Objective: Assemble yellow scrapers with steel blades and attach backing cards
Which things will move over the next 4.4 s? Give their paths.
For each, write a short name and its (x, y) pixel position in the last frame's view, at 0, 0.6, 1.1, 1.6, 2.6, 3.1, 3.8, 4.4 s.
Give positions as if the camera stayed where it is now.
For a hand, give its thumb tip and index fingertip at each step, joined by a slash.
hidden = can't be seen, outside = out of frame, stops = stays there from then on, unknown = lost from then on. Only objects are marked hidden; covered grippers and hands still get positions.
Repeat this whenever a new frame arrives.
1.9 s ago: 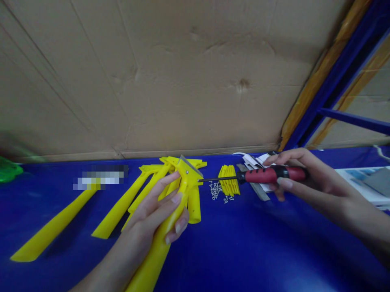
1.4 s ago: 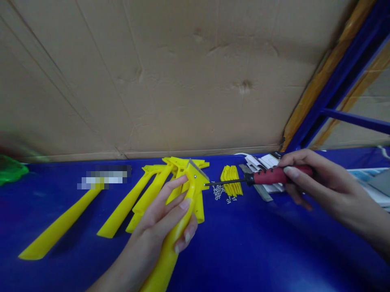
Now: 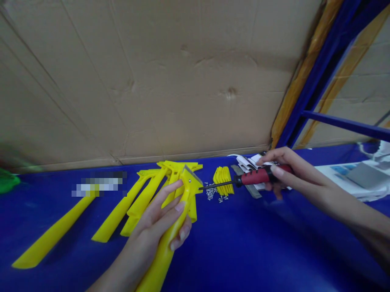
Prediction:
yellow scraper with steel blade: (169, 236) (160, 231) (168, 234) stops
left hand: (190, 198)/(184, 183) (183, 193)/(175, 175) (188, 197)/(182, 181) (188, 196)/(180, 179) (185, 196)/(178, 179) (185, 196)/(180, 179) (185, 196)/(180, 178) (181, 197)/(181, 182)
right hand: (268, 168)/(264, 165) (264, 170)/(262, 164) (267, 166)/(263, 170) (264, 171)/(258, 171) (259, 183)/(254, 174) (262, 185)/(256, 174) (257, 174)/(252, 176) (251, 185)/(247, 177)

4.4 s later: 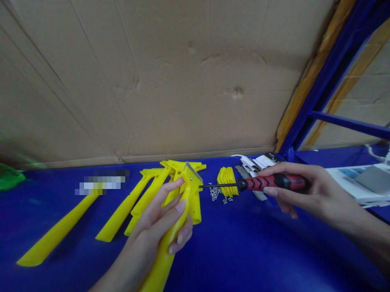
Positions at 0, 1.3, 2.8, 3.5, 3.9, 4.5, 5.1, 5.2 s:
yellow scraper with steel blade: (171, 235) (177, 239) (175, 233) (175, 235) (176, 234) (172, 232) (180, 236) (180, 236)
red and black screwdriver: (258, 183) (262, 182) (254, 175) (254, 178) (256, 181) (253, 176) (259, 178) (259, 179)
left hand: (187, 198)/(185, 182) (197, 203)/(194, 186) (194, 197)/(187, 180) (196, 199)/(187, 179) (194, 197)/(184, 177) (195, 197)/(185, 175) (198, 199)/(187, 182) (196, 199)/(185, 181)
right hand: (258, 187)/(254, 179) (270, 178)/(269, 177) (281, 174)/(272, 166) (275, 166)/(266, 170) (277, 164)/(268, 174) (279, 170)/(269, 166) (283, 162)/(275, 173) (281, 164)/(270, 169)

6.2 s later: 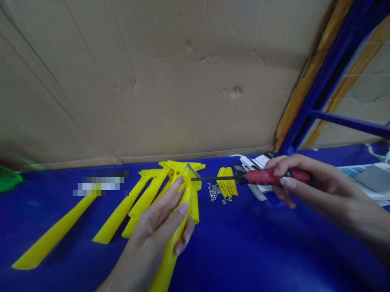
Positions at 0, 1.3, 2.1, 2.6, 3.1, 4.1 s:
yellow scraper with steel blade: (174, 235) (173, 234) (173, 236) (169, 234) (174, 237) (177, 228)
red and black screwdriver: (253, 177) (253, 179) (254, 181) (253, 179) (255, 182) (279, 184)
left hand: (196, 200)/(184, 180) (193, 198)/(181, 178) (196, 199)/(182, 178) (194, 199)/(179, 176) (202, 202)/(182, 178) (206, 194)/(185, 173)
right hand: (276, 174)/(271, 175) (274, 174)/(263, 172) (269, 180)/(261, 174) (266, 172)/(258, 176) (264, 186)/(262, 176) (264, 185)/(263, 175)

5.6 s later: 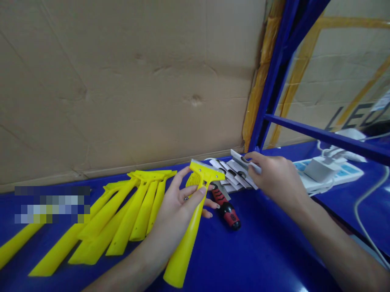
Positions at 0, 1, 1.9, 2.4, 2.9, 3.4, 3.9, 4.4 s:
yellow scraper with steel blade: (191, 223) (132, 170) (157, 177) (168, 179) (176, 184) (190, 198) (197, 223) (181, 210)
black and white backing card: (245, 161) (190, 177) (193, 178) (199, 182) (201, 187) (192, 191) (180, 198) (188, 168)
left hand: (214, 186)/(189, 166) (131, 159)/(126, 159) (150, 164)/(147, 164) (141, 160)/(145, 159) (155, 169)/(151, 171) (165, 176)/(165, 172) (170, 186)/(170, 190) (176, 191)/(173, 177)
right hand: (252, 164)/(244, 158) (182, 185)/(195, 197) (179, 195)/(184, 185) (186, 195)/(188, 186) (192, 197)/(186, 181) (179, 201)/(182, 182) (173, 199)/(180, 185) (187, 163)/(186, 161)

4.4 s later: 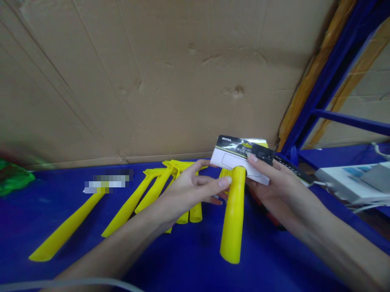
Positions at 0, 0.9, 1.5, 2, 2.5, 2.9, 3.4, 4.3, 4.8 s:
yellow scraper with steel blade: (236, 199) (224, 189) (184, 191) (58, 198) (62, 199) (67, 205) (66, 208) (90, 204) (90, 204)
black and white backing card: (243, 158) (245, 173) (216, 173) (147, 167) (115, 178) (116, 184) (122, 183) (111, 182) (111, 182)
yellow scraper handle without blade: (154, 191) (154, 191) (154, 191) (154, 191) (154, 191) (154, 191) (154, 191) (162, 170) (180, 196)
left hand: (234, 179)/(219, 167) (229, 201)/(225, 186) (198, 197)/(199, 184) (122, 193)/(139, 172) (100, 196)/(115, 177) (98, 202)/(111, 185) (105, 190)/(112, 182) (172, 167)/(176, 155) (185, 198)/(197, 184)
right hand: (244, 153)/(238, 151) (246, 174)/(255, 168) (215, 171)/(223, 166) (148, 160)/(152, 162) (129, 174)/(124, 172) (116, 185)/(118, 185) (137, 183)/(141, 185) (221, 167)/(225, 169) (244, 190)/(239, 193)

